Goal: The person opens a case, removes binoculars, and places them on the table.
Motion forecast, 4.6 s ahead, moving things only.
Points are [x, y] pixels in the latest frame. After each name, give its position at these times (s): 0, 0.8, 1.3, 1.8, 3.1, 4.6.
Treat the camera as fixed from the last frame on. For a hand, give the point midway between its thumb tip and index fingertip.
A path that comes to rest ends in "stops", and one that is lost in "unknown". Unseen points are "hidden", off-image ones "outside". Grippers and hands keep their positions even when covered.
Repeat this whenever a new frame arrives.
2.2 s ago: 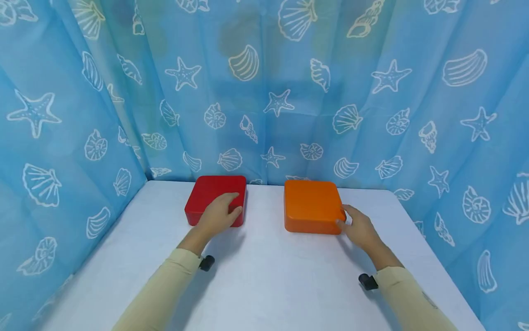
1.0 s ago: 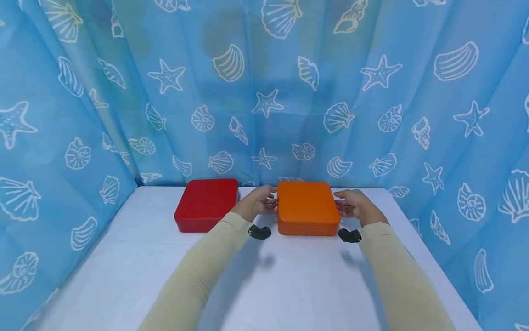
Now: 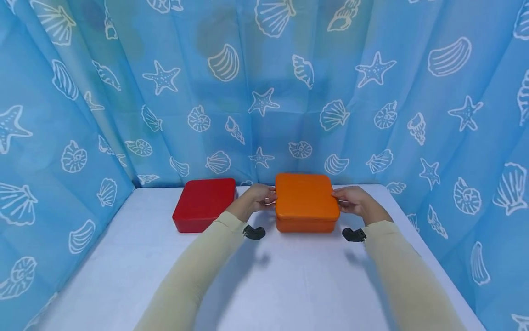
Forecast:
orange square lid: [306, 195] [311, 246] [313, 278] [316, 283] [314, 287] [314, 287]
left hand: [280, 192] [279, 238] [280, 268] [284, 275] [279, 239] [290, 202]
right hand: [333, 192] [341, 237] [346, 265] [347, 272] [344, 235] [303, 205]

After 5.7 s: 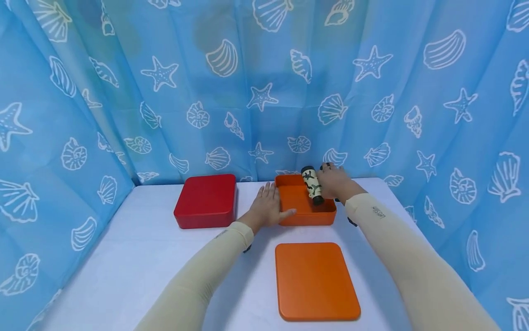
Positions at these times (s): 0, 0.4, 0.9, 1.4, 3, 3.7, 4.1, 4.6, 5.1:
camouflage binoculars: [321, 184] [342, 184] [356, 190] [359, 195] [361, 197] stops
right hand: [321, 182] [342, 183] [355, 188] [357, 193] [349, 196] [267, 190] [247, 187] [244, 187] [240, 191]

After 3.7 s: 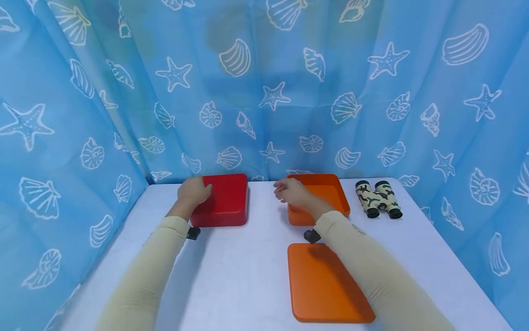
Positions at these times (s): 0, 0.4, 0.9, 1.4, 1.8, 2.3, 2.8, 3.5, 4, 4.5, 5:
red square lid: [221, 193] [221, 193] [221, 193] [219, 194] [220, 194] [221, 194] [219, 192] [216, 202] [210, 218] [209, 238] [207, 256]
left hand: [216, 188] [203, 190] [202, 185] [204, 189] [205, 193] [205, 193] [202, 192] [198, 198] [191, 214] [190, 232] [186, 248]
right hand: [279, 190] [258, 186] [255, 186] [251, 190] [248, 192] [248, 193] [248, 192] [249, 198] [245, 211] [247, 231] [245, 248]

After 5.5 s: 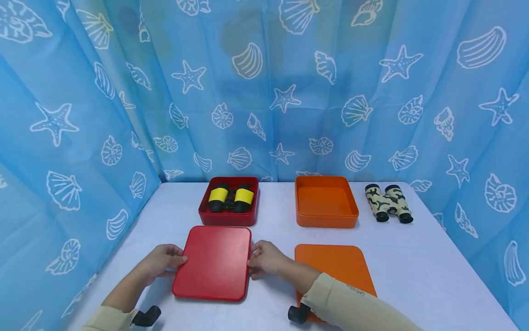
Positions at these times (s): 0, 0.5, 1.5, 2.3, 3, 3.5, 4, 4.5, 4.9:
left hand: [194, 255] [194, 259] [195, 262] [194, 263] [196, 246] [205, 209] [213, 198] [215, 198] [218, 199]
right hand: [251, 253] [252, 257] [252, 261] [250, 266] [255, 251] [249, 216] [237, 195] [234, 199] [236, 201]

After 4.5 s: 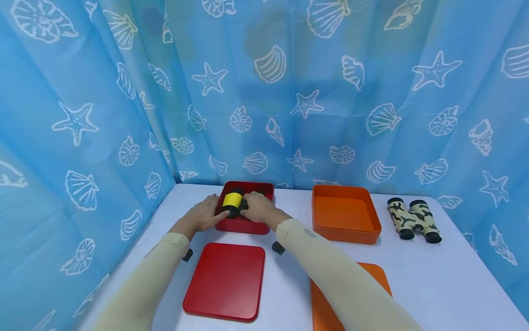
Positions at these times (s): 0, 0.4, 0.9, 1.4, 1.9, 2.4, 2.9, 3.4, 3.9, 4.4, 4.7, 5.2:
yellow and black binoculars: [243, 204] [243, 203] [243, 204] [242, 202] [242, 204] [243, 203] [246, 191] [259, 192] [276, 191] [304, 198] [318, 205] [339, 215]
right hand: [249, 205] [250, 207] [249, 205] [247, 202] [249, 202] [248, 202] [249, 192] [261, 191] [280, 190] [308, 198] [320, 204] [340, 214]

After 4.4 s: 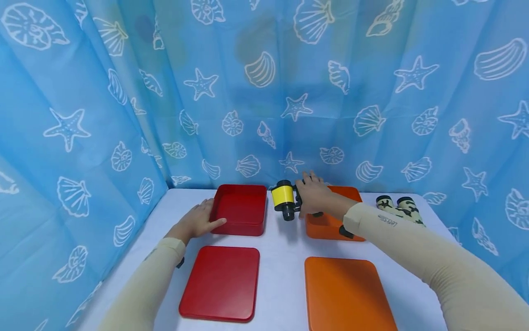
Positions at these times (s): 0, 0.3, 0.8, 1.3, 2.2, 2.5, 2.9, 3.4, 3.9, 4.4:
yellow and black binoculars: [296, 198] [309, 204] [330, 213] [353, 223] [394, 241] [407, 251] [422, 261] [437, 278] [442, 287] [443, 287]
right hand: [299, 198] [311, 204] [331, 213] [352, 223] [389, 241] [402, 250] [417, 261] [430, 279] [435, 287] [435, 288]

